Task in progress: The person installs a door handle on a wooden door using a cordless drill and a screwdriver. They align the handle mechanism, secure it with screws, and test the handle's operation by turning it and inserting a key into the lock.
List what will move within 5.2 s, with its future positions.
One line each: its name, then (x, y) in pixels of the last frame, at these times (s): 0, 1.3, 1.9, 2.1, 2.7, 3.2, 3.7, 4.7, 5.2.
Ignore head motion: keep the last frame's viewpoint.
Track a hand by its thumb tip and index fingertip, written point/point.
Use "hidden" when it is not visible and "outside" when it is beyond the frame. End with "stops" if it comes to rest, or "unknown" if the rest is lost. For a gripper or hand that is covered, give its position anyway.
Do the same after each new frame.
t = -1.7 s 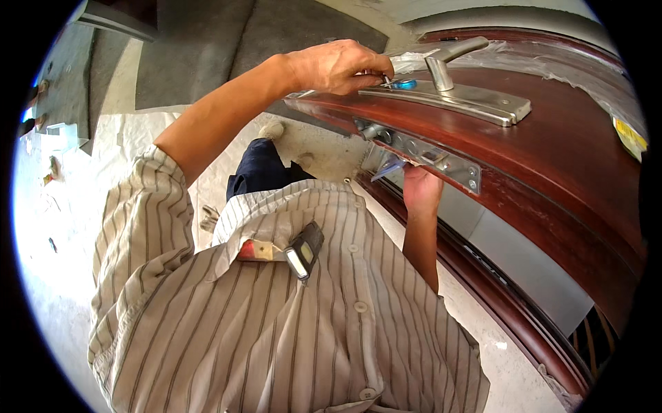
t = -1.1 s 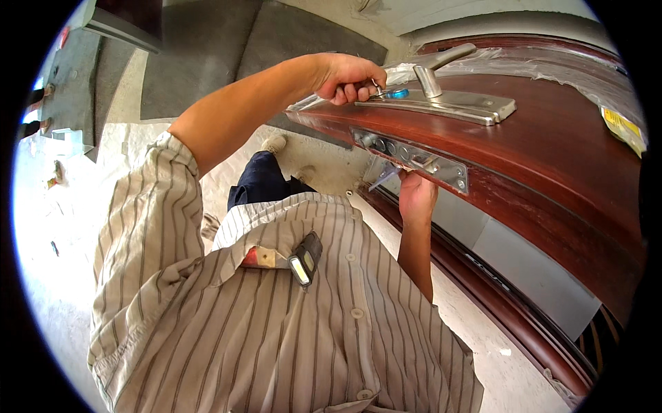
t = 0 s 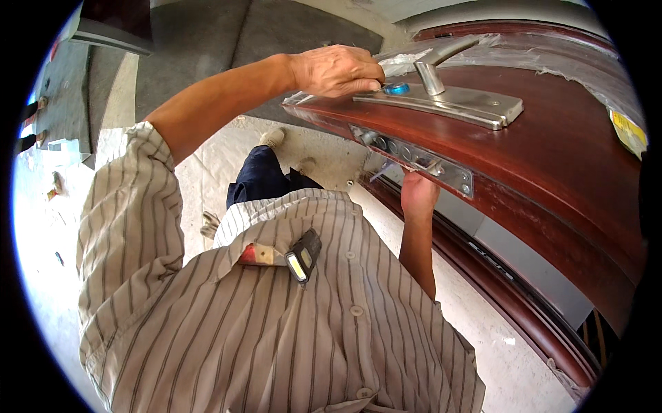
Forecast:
dark red wooden door: (502, 150) (486, 177) (447, 111) (443, 150) (409, 243) (398, 249) (396, 247) (402, 212) (407, 198)
left hand: (375, 91)/(378, 82) (397, 113)/(390, 105) (380, 87)/(370, 94) (374, 112)/(379, 107) (362, 172)/(369, 167) (354, 175)/(357, 168) (361, 167)/(348, 173) (361, 149)/(349, 157) (360, 143)/(351, 143)
right hand: (420, 163)/(423, 148) (375, 164)/(384, 163) (365, 138)/(375, 137) (366, 163)/(374, 163) (354, 216)/(353, 209) (350, 228)/(342, 215) (349, 229)/(341, 216) (359, 223)/(350, 207) (366, 318)/(364, 287)

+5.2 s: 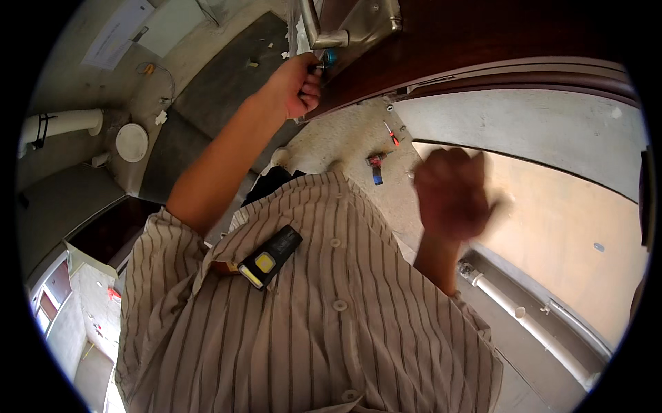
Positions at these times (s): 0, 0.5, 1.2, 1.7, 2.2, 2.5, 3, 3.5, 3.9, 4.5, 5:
dark red wooden door: (414, 46) (388, 27) (347, 12) (341, 15) (342, 17) (380, 20) (434, 50) outside (327, 54) (269, 69) (267, 70)
left hand: (320, 62)/(312, 71) (304, 69)/(308, 55) (290, 59)/(288, 53) (287, 64)/(289, 51) (293, 62)/(287, 61) (311, 61)/(302, 62) (347, 50)/(346, 69) (343, 50)/(351, 59) (254, 54)/(260, 52) (184, 109)/(178, 109) (194, 133)/(189, 131)
right hand: (503, 204)/(464, 169) (575, 360)/(537, 402) (573, 392)/outside (576, 383)/outside (572, 386)/outside (566, 374)/(530, 404) (451, 102)/(436, 85) (447, 113)/(434, 90) (388, 158)/(380, 153) (373, 182)/(383, 179) (379, 180)/(387, 177)

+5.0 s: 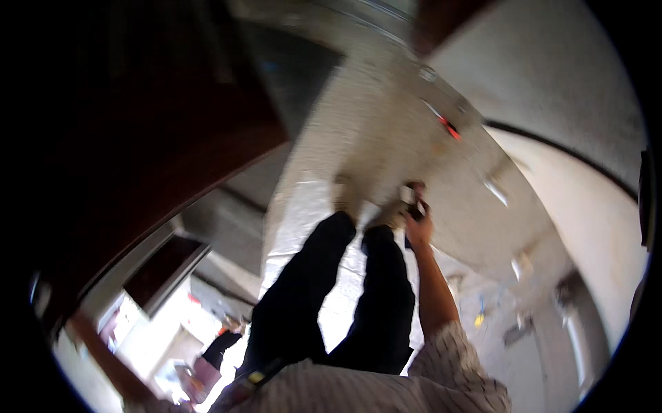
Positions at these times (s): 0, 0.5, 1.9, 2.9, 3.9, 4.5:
dark red wooden door: (134, 145) (47, 264) hidden hidden hidden hidden
red and black cordless drill: (414, 202) outside hidden (112, 326) (88, 256) (89, 257)
left hand: (83, 273)/(89, 262) (80, 248)/(85, 228) (47, 274)/(62, 288) unknown
right hand: (404, 211)/(424, 199) outside unknown

